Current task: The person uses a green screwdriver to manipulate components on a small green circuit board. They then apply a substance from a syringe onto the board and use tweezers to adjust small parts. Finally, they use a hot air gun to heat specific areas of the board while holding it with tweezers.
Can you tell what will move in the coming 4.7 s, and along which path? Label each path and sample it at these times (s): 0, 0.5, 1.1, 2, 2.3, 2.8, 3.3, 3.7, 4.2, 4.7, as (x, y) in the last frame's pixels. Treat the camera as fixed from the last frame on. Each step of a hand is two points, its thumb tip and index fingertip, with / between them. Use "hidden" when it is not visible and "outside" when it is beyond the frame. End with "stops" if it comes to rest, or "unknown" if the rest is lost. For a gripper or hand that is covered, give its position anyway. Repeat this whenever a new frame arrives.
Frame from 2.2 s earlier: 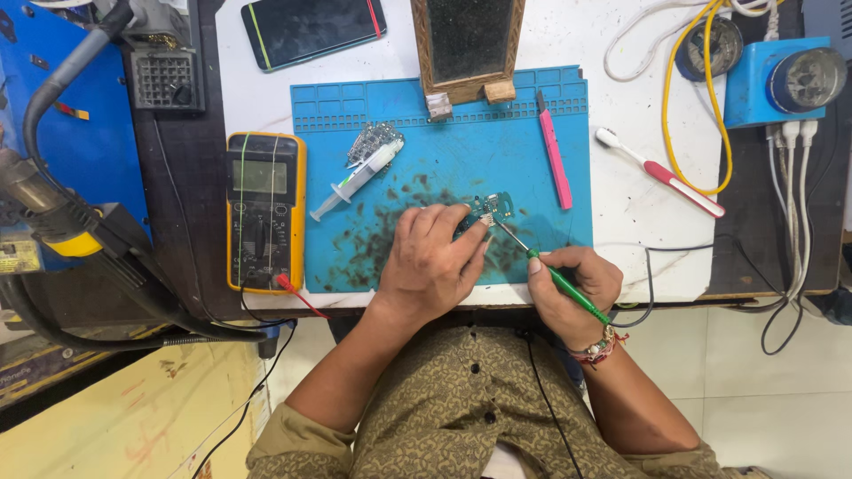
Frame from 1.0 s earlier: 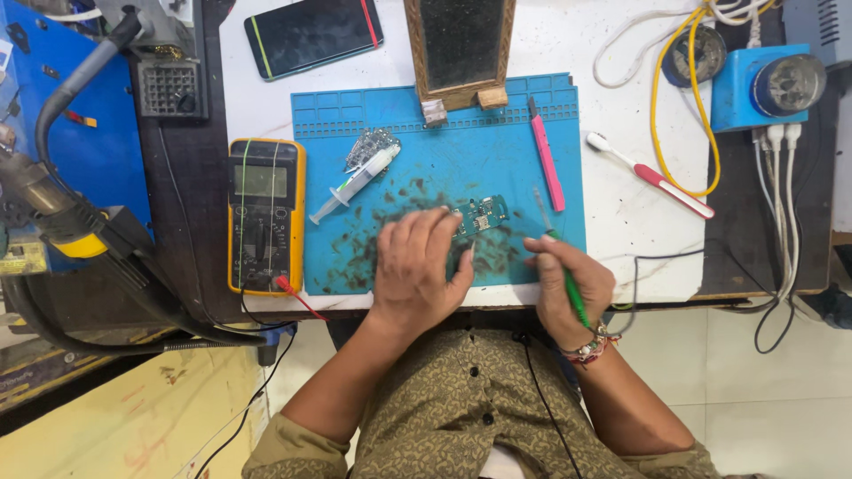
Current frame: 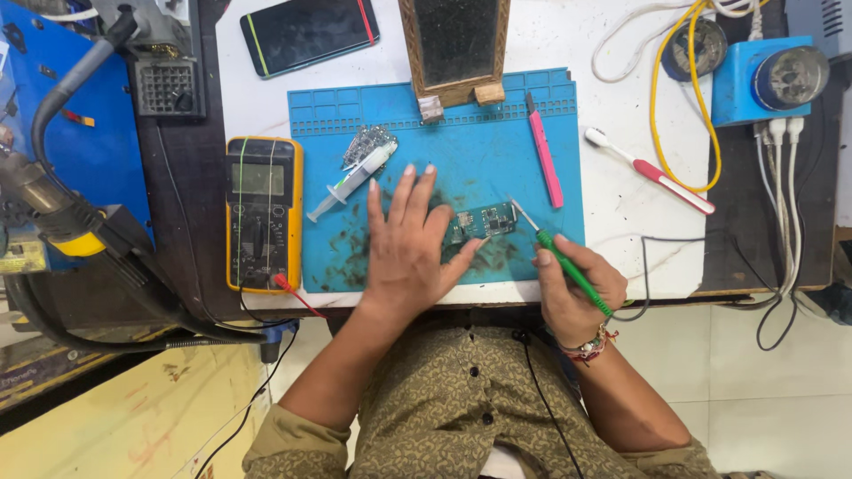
green-handled corded soldering tool: (562, 261) (533, 274) (529, 275) stops
right hand: (548, 251)/(559, 237) (517, 263)/(527, 254) (513, 263)/(524, 258) stops

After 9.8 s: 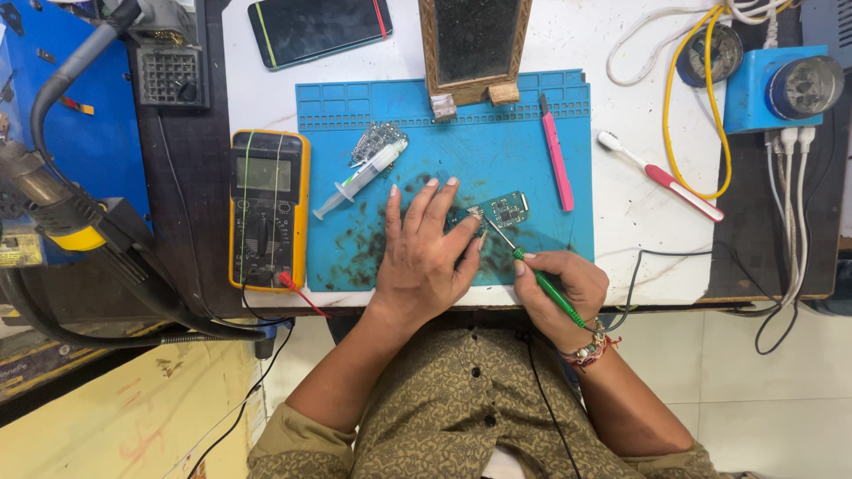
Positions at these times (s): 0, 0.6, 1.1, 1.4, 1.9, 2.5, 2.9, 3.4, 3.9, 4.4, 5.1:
green-handled corded soldering tool: (537, 274) (537, 276) (537, 276) (551, 274) (550, 277) (547, 286) (563, 275) (538, 225) (578, 267) (576, 260) (573, 260)
left hand: (479, 243)/(473, 217) (479, 243)/(473, 217) (479, 244)/(475, 218) (482, 247)/(470, 207) (478, 250)/(468, 206) (477, 252)/(464, 207) (485, 245)/(459, 219) (495, 276)/(481, 238) (507, 254)/(496, 215) (504, 245)/(495, 212) (504, 246)/(497, 212)
right hand: (520, 263)/(530, 260) (520, 264)/(530, 261) (522, 263)/(531, 262) (539, 261)/(548, 256) (534, 264)/(545, 256) (532, 269)/(543, 270) (548, 259)/(547, 247) (514, 237)/(526, 191) (558, 250)/(571, 242) (557, 243)/(564, 242) (553, 243)/(562, 244)

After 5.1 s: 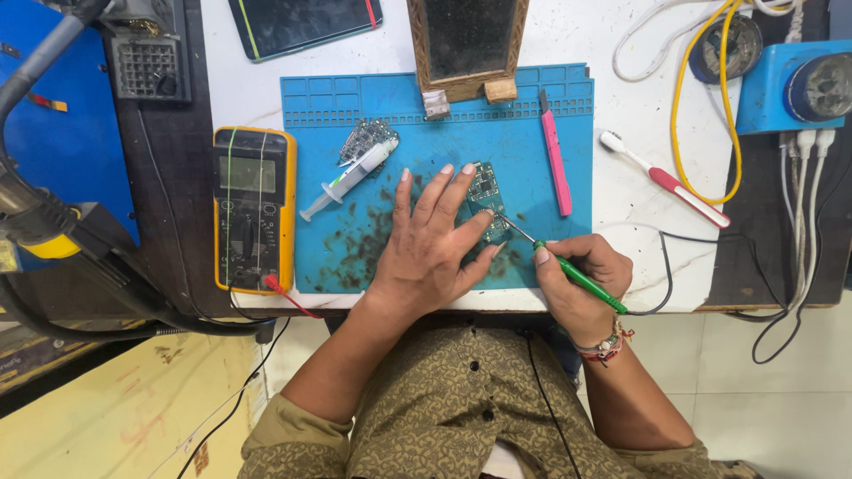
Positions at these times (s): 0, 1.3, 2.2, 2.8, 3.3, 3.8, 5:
green-handled corded soldering tool: (564, 266) (563, 264) (561, 264) (564, 264) (564, 265) (564, 265) (591, 257)
right hand: (544, 248)/(554, 250) (541, 249)/(550, 249) (540, 248)/(550, 248) (543, 248)/(552, 248) (542, 248)/(552, 250) (542, 248)/(551, 248) (579, 242)/(588, 235)

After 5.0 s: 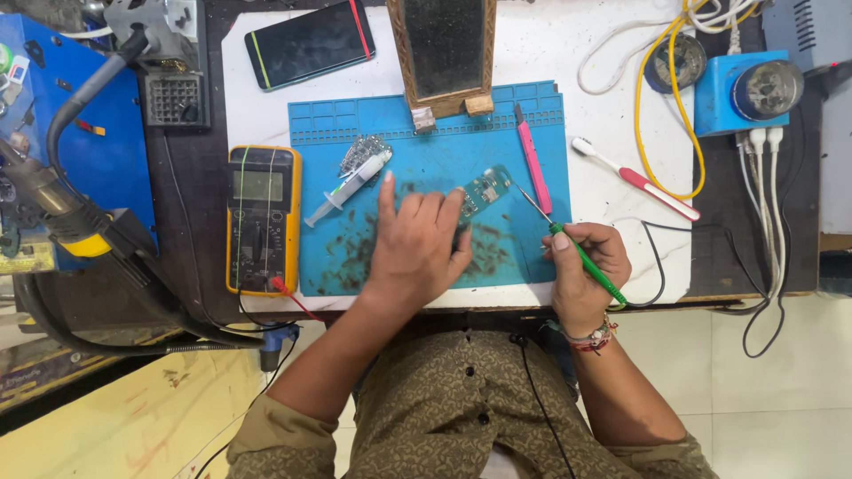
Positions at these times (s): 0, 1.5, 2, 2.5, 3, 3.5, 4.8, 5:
green-handled corded soldering tool: (575, 249) (550, 255) (554, 265) (547, 278) (535, 280) stops
small green circuit board: (481, 193) (475, 229) stops
left hand: (465, 235)/(454, 193) (489, 272)/(457, 187) (483, 272)/(452, 208) (484, 275)/(462, 237) stops
right hand: (562, 236)/(571, 229) (533, 243)/(543, 235) (539, 249)/(545, 247) (531, 267)/(540, 263) (518, 268)/(530, 266) stops

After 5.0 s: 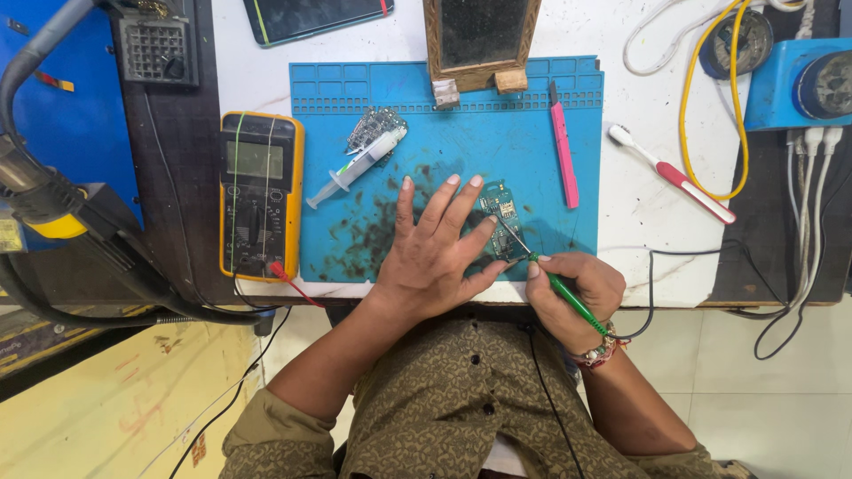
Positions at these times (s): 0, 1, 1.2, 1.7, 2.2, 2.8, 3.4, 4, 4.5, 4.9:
green-handled corded soldering tool: (552, 278) (553, 277) (555, 277) (554, 277) (555, 277) (554, 277) (796, 242) outside outside hidden
left hand: (502, 266)/(486, 225) (503, 266)/(487, 226) (503, 265)/(488, 225) (503, 265)/(487, 225) (504, 265)/(488, 224) (503, 264)/(488, 222) (504, 267)/(489, 224) (507, 267)/(494, 220) (505, 266)/(492, 219) (499, 266)/(491, 205)
right hand: (536, 264)/(547, 263) (537, 264)/(548, 263) (536, 263)/(549, 262) (536, 264)/(547, 261) (536, 263)/(548, 262) (537, 262)/(548, 261) (816, 236)/(803, 230) outside outside outside

